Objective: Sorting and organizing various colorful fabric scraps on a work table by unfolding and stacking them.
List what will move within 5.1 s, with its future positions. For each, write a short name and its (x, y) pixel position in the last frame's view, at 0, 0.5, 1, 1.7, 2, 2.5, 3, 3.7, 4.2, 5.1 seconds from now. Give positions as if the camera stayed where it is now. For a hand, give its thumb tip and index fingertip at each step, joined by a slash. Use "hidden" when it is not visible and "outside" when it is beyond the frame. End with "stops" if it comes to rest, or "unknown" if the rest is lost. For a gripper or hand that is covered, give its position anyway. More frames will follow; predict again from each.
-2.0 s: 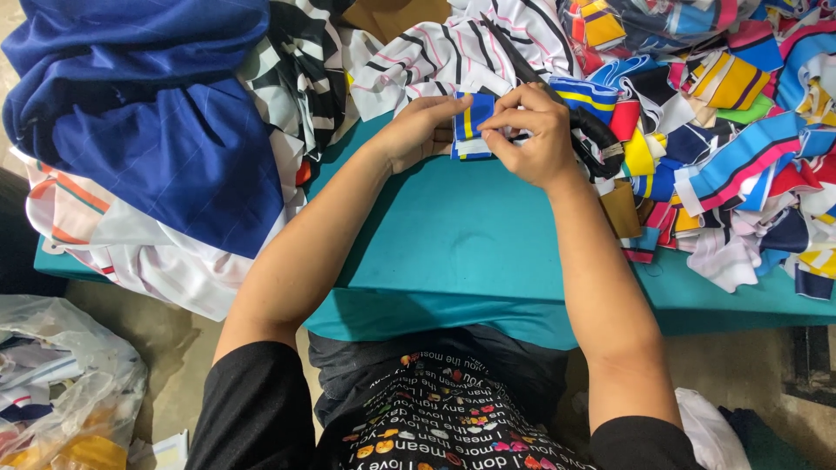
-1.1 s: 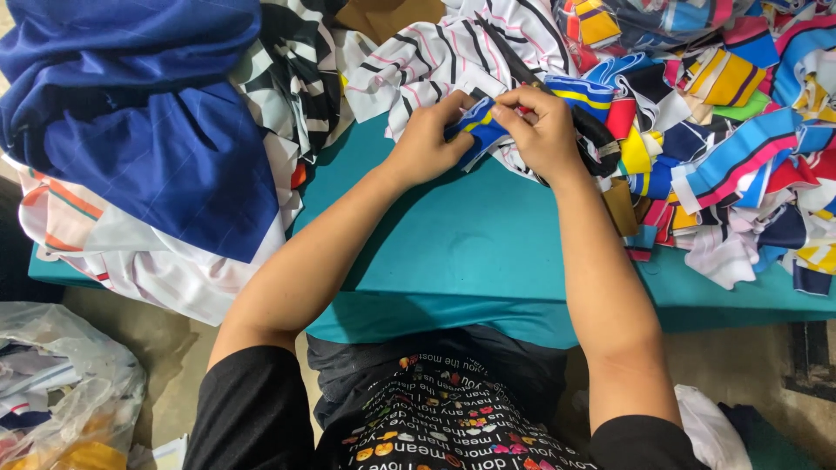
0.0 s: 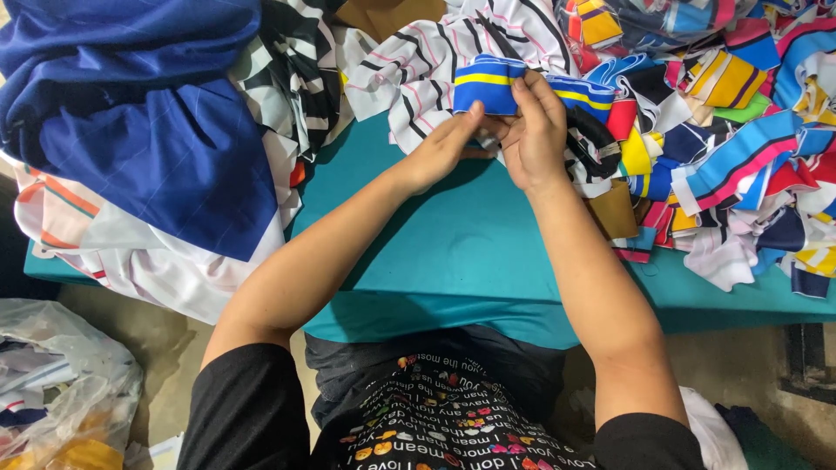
blue fabric strip with yellow stripes: (487, 86) (444, 90) (468, 118) (475, 127) (485, 115) (464, 110) (473, 118) (469, 119) (467, 116) (462, 109)
left hand: (479, 102)/(511, 137) (446, 73)/(440, 108) (475, 100)/(492, 95) (441, 73)/(442, 97) (427, 65)/(433, 69) (464, 92)/(460, 96) (462, 103)/(471, 91) (452, 86)/(464, 80) (463, 104)/(460, 100) (455, 90)/(454, 98)
right hand: (519, 82)/(507, 75) (472, 116)/(476, 97) (473, 114)/(466, 101) (479, 113)/(466, 101) (488, 103)/(477, 89) (475, 107)/(462, 96) (482, 109)/(478, 92) (488, 111)/(481, 104) (491, 94)/(474, 93) (477, 107)/(471, 105)

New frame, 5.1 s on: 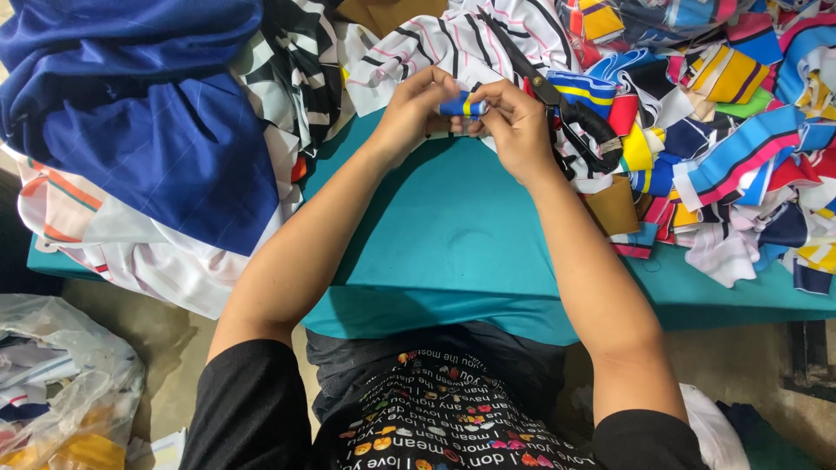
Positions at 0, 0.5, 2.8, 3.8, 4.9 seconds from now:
left hand: (455, 88)/(454, 96) (468, 92)/(470, 85) (658, 225)/(732, 158) (742, 280)/(760, 282) (751, 195)/(751, 172)
right hand: (477, 105)/(471, 103) (476, 105)/(481, 97) (679, 181)/(726, 114) (669, 215)/(649, 234) (723, 220)/(784, 186)

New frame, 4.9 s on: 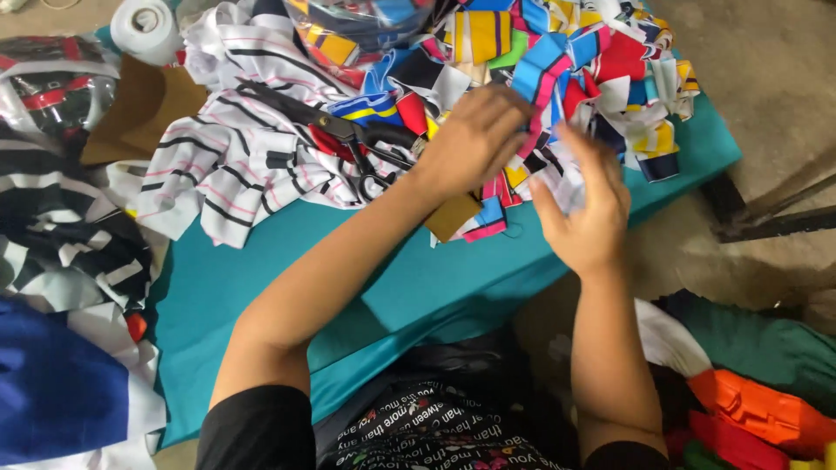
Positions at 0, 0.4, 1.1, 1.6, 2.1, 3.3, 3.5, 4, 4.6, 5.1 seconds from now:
black fabric strip with white stripes: hidden hidden (509, 103) (458, 126) (178, 211) (280, 220) (276, 217) (294, 201) (290, 179) (300, 195)
light blue fabric strip with pink and black stripes: (539, 78) (521, 82) (494, 71) (479, 87) stops
left hand: (539, 145)/(531, 122) (491, 93)/(489, 105) (496, 106)/(505, 98) (421, 105)/(415, 136) (117, 174)/(152, 214) (249, 195)/(256, 203) (243, 191)/(242, 196) (294, 231)/(282, 238) (288, 216)/(249, 186) (273, 197)/(270, 179)
right hand: (529, 180)/(550, 132) (511, 167)/(548, 120) (566, 164)/(578, 143) (558, 165)/(563, 149) (589, 157)/(601, 143) (293, 182)/(310, 204) (285, 177)/(303, 194) (304, 180)/(281, 169) (280, 179)/(283, 196) (313, 215)/(274, 190)

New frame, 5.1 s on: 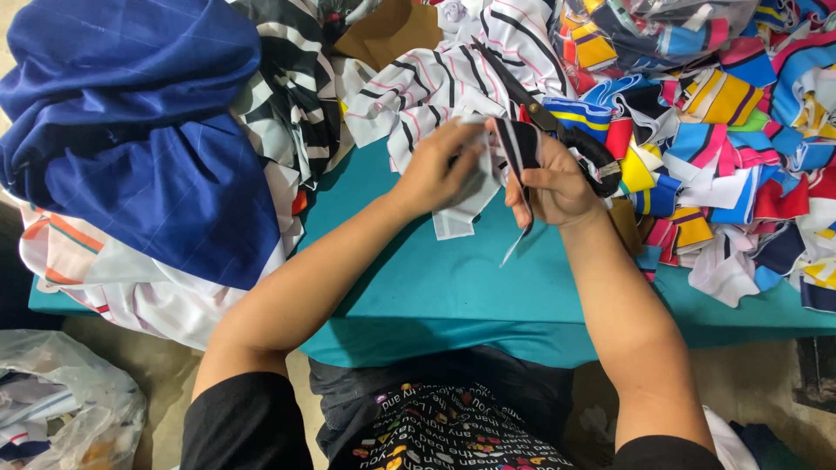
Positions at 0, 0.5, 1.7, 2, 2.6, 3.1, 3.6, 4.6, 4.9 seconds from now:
black fabric strip with white stripes: (513, 157) (541, 130) (452, 138) (451, 135) (507, 117) (498, 151) (514, 132) (482, 140) (481, 140)
left hand: (482, 148)/(490, 131) (507, 191)/(518, 187) (444, 111)/(415, 129) (428, 102)/(424, 76) (445, 106)/(411, 105) (468, 133)/(468, 124) (476, 156)/(498, 164) (469, 141)/(466, 122) (464, 134)/(462, 117)
right hand: (522, 178)/(499, 141) (577, 111)/(555, 126) (461, 165)/(460, 138) (480, 171)/(478, 174) (531, 110)/(524, 128) (488, 138)/(489, 147) (521, 134)/(515, 98) (485, 162)/(473, 128) (497, 141)/(483, 135)

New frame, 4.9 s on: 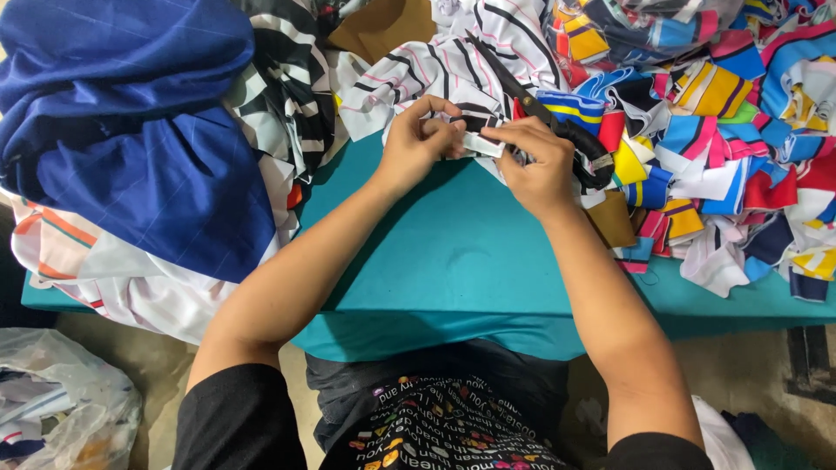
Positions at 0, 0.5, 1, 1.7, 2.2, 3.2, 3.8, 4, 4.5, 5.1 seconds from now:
black fabric strip with white stripes: (479, 136) (493, 141) (488, 138) (492, 132) (503, 122) (497, 195) (455, 184) (451, 177) (474, 210) (460, 236)
left hand: (463, 129)/(460, 113) (483, 153)/(493, 145) (470, 135)/(471, 126) (511, 73)/(490, 71) (473, 62)/(451, 69) (489, 138)/(459, 142) (382, 108)/(364, 111) (380, 118)/(382, 105) (378, 186)/(391, 183) (399, 189)/(409, 185)
right hand: (495, 136)/(482, 130) (494, 146)/(505, 127) (495, 138)/(511, 142) (499, 147)/(504, 125) (529, 139)/(533, 130) (521, 187)/(513, 172) (539, 242)/(523, 237) (536, 235)/(543, 246) (550, 223)/(556, 189) (497, 256)/(495, 232)

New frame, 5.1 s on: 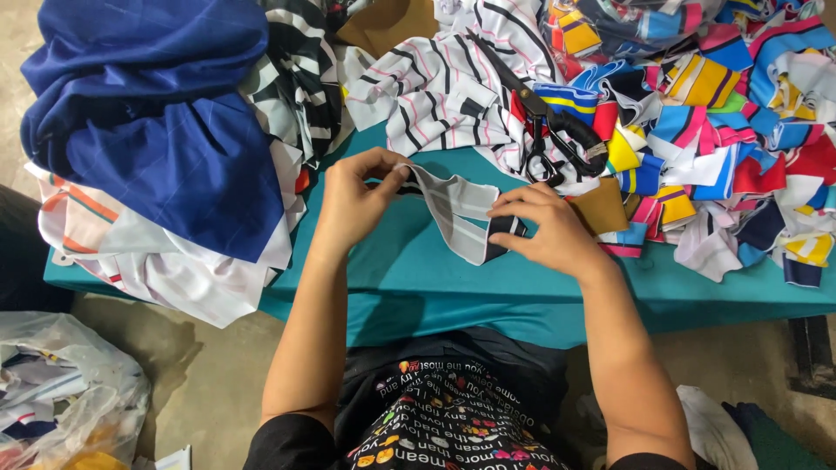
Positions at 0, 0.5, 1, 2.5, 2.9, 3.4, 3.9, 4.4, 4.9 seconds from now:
black fabric strip with white stripes: (460, 215) (439, 207) (457, 209) (489, 198) (496, 194) (501, 194) (462, 203) (484, 188) (510, 183)
left hand: (402, 168)/(411, 164) (375, 148)/(382, 149) (370, 169)/(376, 170) (398, 203)/(403, 193) (409, 208)/(409, 187) (409, 212)/(412, 209) (412, 203)/(419, 204) (388, 207)/(395, 199) (459, 224)/(465, 207)
right hand: (496, 236)/(493, 213) (500, 249)/(513, 244) (544, 235)/(550, 233) (571, 181)/(576, 164) (574, 165)/(592, 139) (584, 161)/(598, 139) (487, 178)/(490, 148) (567, 155)/(577, 129) (568, 153)/(573, 130)

